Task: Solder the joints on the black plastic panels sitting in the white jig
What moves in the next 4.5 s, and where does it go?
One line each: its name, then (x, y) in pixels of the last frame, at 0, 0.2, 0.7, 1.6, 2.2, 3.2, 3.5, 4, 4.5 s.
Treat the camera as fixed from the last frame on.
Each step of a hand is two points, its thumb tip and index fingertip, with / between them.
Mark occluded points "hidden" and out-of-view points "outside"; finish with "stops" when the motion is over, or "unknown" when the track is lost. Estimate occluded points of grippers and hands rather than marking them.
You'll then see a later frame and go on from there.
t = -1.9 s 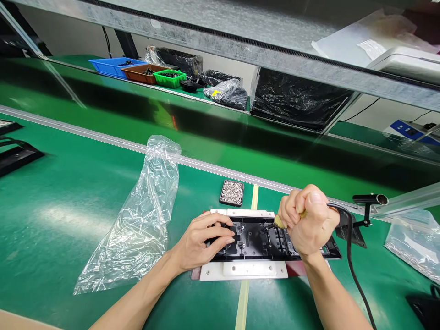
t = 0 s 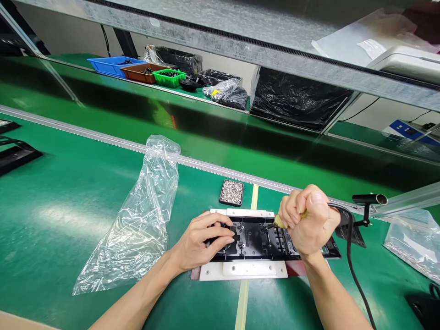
yellow-handled soldering iron: (288, 219) (288, 219) (288, 219) (287, 218) (287, 217) (281, 232) (275, 232) (272, 231) (269, 231)
left hand: (229, 235)/(235, 237) (230, 235)/(234, 237) (230, 236)/(235, 237) (229, 234)/(235, 235) (228, 234)/(233, 236) (235, 228)/(238, 227) (240, 227)/(244, 227) stops
right hand: (308, 189)/(306, 216) (308, 189)/(306, 216) (308, 189)/(305, 216) (308, 189)/(302, 213) (305, 194)/(305, 215) (317, 192)/(305, 229) (307, 193)/(295, 228) (293, 193)/(287, 225) (293, 196)/(285, 226)

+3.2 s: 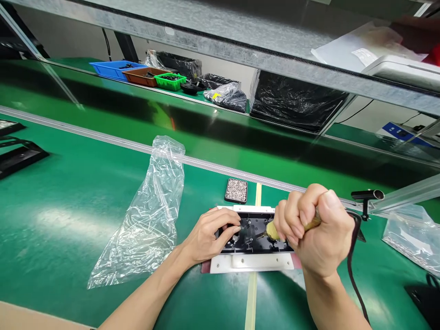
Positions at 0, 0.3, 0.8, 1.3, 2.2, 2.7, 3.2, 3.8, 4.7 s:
yellow-handled soldering iron: (285, 227) (280, 228) (276, 227) (273, 228) stops
right hand: (319, 188)/(309, 223) (309, 189)/(299, 223) (296, 190)/(291, 221) (296, 193)/(289, 222) (290, 195)/(284, 222) stops

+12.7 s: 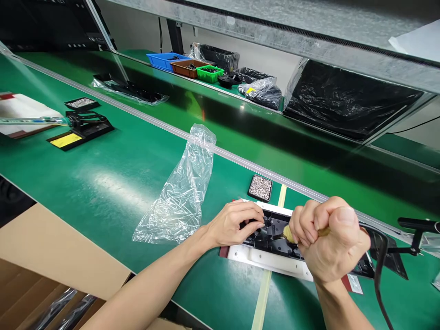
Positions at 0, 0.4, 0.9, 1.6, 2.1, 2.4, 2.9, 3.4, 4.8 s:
right hand: (339, 201)/(322, 231) (340, 201)/(322, 230) (340, 202)/(323, 231) (339, 204)/(323, 234) (339, 206)/(324, 236) (340, 207)/(323, 235) (337, 206)/(322, 235) stops

